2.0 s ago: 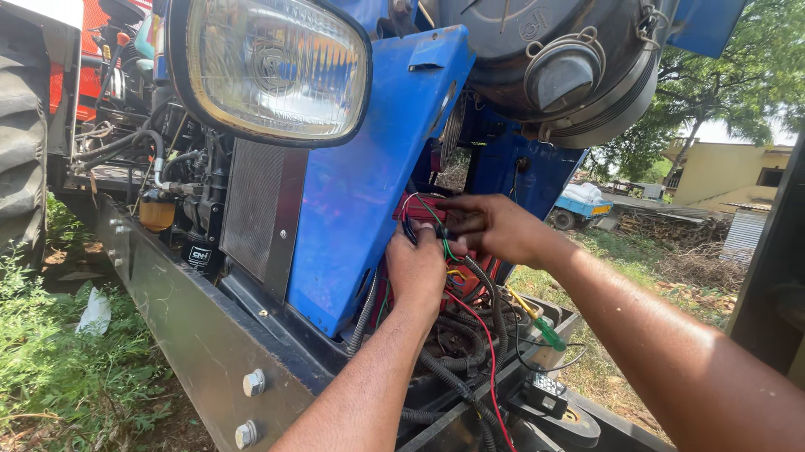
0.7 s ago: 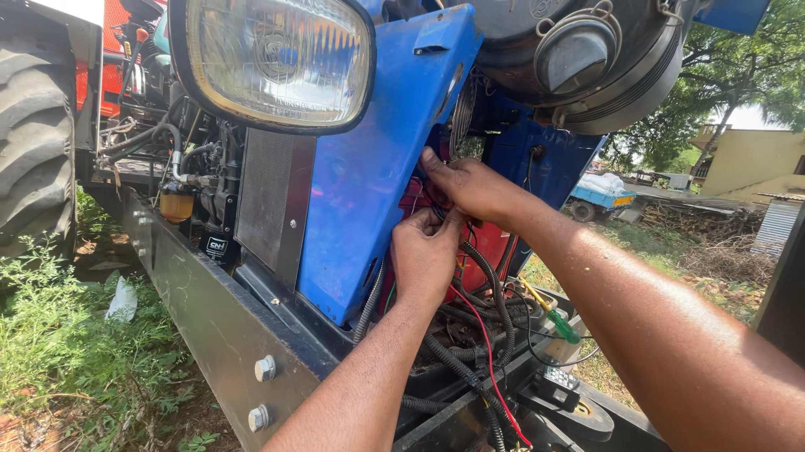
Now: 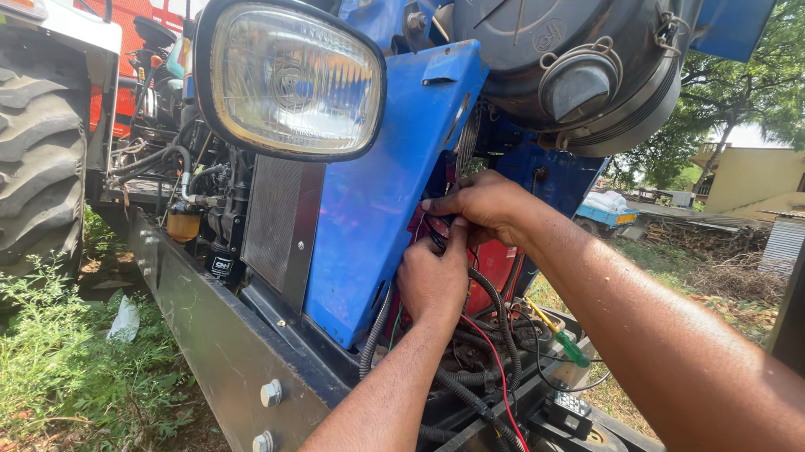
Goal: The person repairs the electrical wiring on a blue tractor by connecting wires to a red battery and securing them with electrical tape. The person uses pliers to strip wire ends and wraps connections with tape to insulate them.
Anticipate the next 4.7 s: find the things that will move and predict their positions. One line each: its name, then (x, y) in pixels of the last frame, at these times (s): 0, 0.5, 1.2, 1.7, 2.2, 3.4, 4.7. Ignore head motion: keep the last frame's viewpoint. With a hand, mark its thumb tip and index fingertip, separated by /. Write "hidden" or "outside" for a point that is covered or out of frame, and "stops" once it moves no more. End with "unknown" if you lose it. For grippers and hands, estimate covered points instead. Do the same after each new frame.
black electrical tape roll: (439, 227) (454, 234) hidden hidden hidden (461, 230) hidden
bundle of multicoloured wires: (450, 249) (457, 260) (465, 265) (462, 261) (456, 259) (454, 267) (459, 270)
left hand: (465, 219)/(451, 257) (440, 212)/(456, 238) (456, 213)/(464, 249) (457, 220)/(449, 253) (443, 215)/(447, 226) (471, 249)/(444, 233) (462, 237)/(464, 250)
right hand: (428, 206)/(438, 207) (462, 212)/(454, 222) (466, 229)/(452, 215) (460, 213)/(462, 219) (455, 215)/(453, 222) (470, 218)/(459, 222) (463, 248)/(462, 247)

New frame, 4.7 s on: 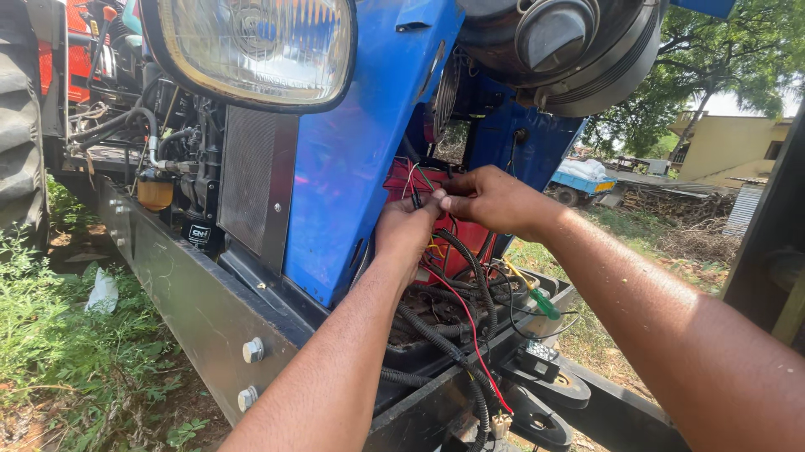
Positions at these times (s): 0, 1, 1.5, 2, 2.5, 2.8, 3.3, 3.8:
bundle of multicoloured wires: (438, 226) (431, 236) (433, 225) (438, 228) (437, 225) (447, 232) (458, 238) (437, 262)
left hand: (440, 194)/(443, 207) (413, 197)/(429, 201) (433, 212)/(423, 197) (425, 209)/(421, 198) (416, 190)/(425, 193) (417, 186)/(427, 186) (441, 227)/(441, 217) (432, 279)/(432, 263)
right hand: (441, 202)/(440, 204) (460, 198)/(457, 201) (438, 186)/(441, 197) (432, 197)/(440, 207) (428, 195)/(444, 203) (466, 240)/(457, 227) (477, 261)/(480, 256) (448, 281)/(451, 274)

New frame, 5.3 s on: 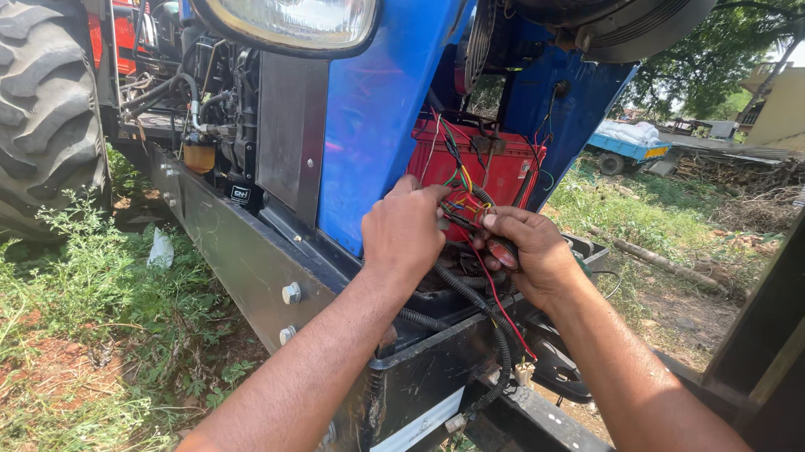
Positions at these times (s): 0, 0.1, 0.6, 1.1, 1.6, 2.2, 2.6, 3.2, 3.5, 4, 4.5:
black electrical tape roll: (502, 251) (503, 246) (495, 243) (487, 240) (479, 237) hidden hidden hidden hidden hidden (525, 226)
bundle of multicoloured wires: (467, 201) (468, 196) (454, 213) (455, 214) (448, 211) (436, 209) (433, 207) (451, 203) (457, 206) (483, 203) (492, 200)
left hand: (436, 216)/(444, 193) (441, 209)/(450, 192) (435, 217)/(436, 210) (454, 220)/(444, 225) (444, 232)/(436, 230) (432, 224)/(427, 223) (420, 215)/(427, 219) (435, 207)/(435, 216) (445, 210)/(454, 212) (461, 219)/(483, 202) (497, 198)/(487, 184)
right hand: (490, 216)/(481, 220) (493, 209)/(484, 213) (461, 220)/(455, 224) (466, 241)/(451, 224) (453, 232)/(469, 204) (443, 216)/(440, 211) (451, 211)/(445, 204) (466, 205)/(462, 197) (463, 208)/(466, 203) (490, 213)/(493, 209) (507, 189)/(502, 197)

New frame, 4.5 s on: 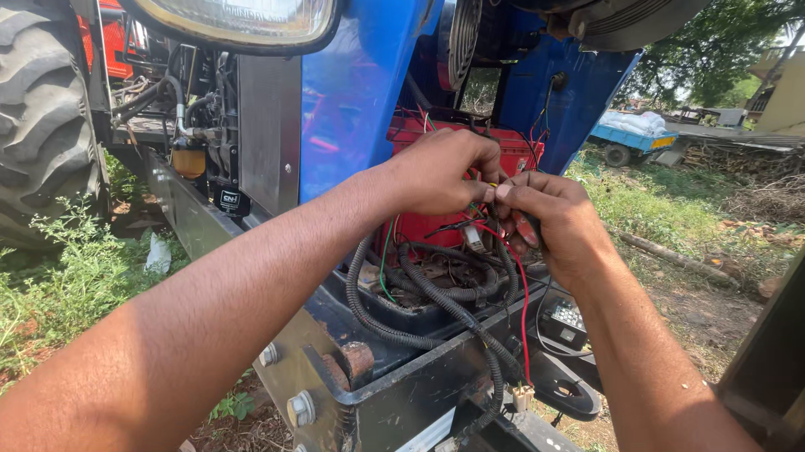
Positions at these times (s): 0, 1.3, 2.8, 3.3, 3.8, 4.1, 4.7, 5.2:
black electrical tape roll: (526, 230) (508, 237) (478, 213) (481, 217) (440, 234) stops
bundle of multicoloured wires: (488, 201) (472, 221) (456, 220) (449, 198) stops
left hand: (494, 197)/(483, 182) (469, 196)/(464, 201) (461, 187)/(465, 183) (483, 244)/(470, 227) (451, 270)/(430, 255) (448, 270)/(431, 254) (438, 272)/(427, 253) (440, 271)/(430, 252)
right hand: (504, 187)/(499, 197) (462, 259)/(453, 243) (496, 215)/(484, 225) (502, 191)/(491, 184) (460, 251)/(463, 219) (460, 248)/(458, 230) stops

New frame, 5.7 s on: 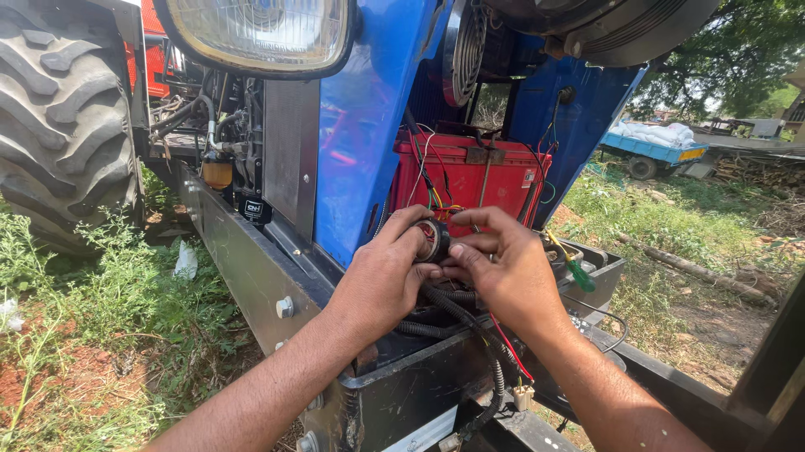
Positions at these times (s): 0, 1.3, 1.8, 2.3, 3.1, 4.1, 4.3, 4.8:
black electrical tape roll: (430, 240) (431, 247) (445, 235) (468, 228) (464, 220) (443, 225) stops
bundle of multicoloured wires: (441, 206) (441, 206) (441, 206) (460, 204) (459, 211) (436, 213) (434, 211) (442, 212)
left hand: (434, 268)/(424, 250) (436, 269)/(425, 255) (417, 227)/(426, 198) (449, 205)/(460, 199) (451, 216)/(459, 162) (423, 215)/(429, 212) (424, 199)/(429, 191) (441, 209)/(439, 204)
right hand: (454, 245)/(451, 222) (448, 261)/(456, 255) (466, 245)/(451, 243) (472, 240)/(465, 235) (464, 222)/(457, 218) (449, 238)/(445, 230) stops

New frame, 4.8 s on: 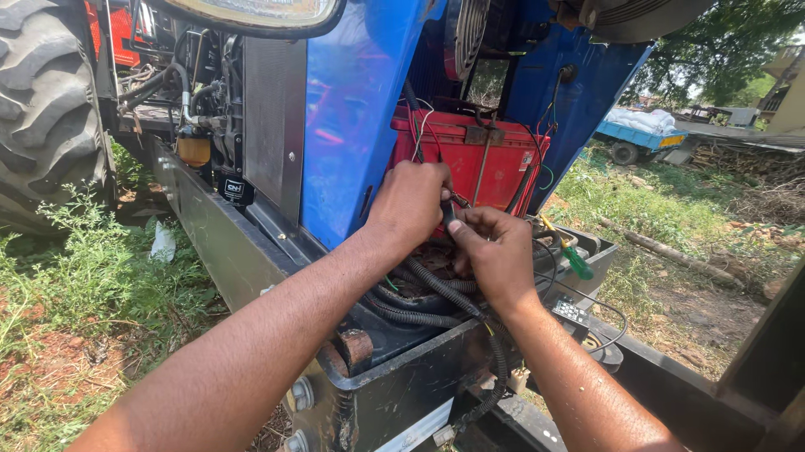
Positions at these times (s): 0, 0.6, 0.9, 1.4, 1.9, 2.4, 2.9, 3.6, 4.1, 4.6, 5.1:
black electrical tape roll: (448, 212) (467, 197) (479, 194) (478, 198) (461, 210) (458, 211) (463, 202) (471, 207) (477, 216) (473, 169) hidden
bundle of multicoloured wires: (447, 197) (458, 210) (471, 213) (463, 214) (453, 221) (453, 228) (464, 224) (454, 210) (455, 219) (480, 211) (469, 207)
left hand: (446, 194)/(444, 188) (463, 170)/(445, 142) (478, 175)/(461, 178) (447, 219)/(487, 185) (465, 211)/(471, 191) (446, 229)/(473, 191) (469, 221)/(474, 158) (461, 180)/(453, 176) (460, 185)/(454, 189) (480, 178)/(462, 189) (474, 165)/(461, 187)
right hand: (452, 224)/(450, 223) (470, 217)/(506, 174) (470, 213)/(501, 174) (477, 214)/(473, 206) (466, 213)/(467, 212) (472, 204)/(472, 202) (482, 216)/(480, 181) (474, 217)/(491, 209) (497, 209)/(513, 210) (510, 198)/(525, 178) (470, 210)/(479, 198)

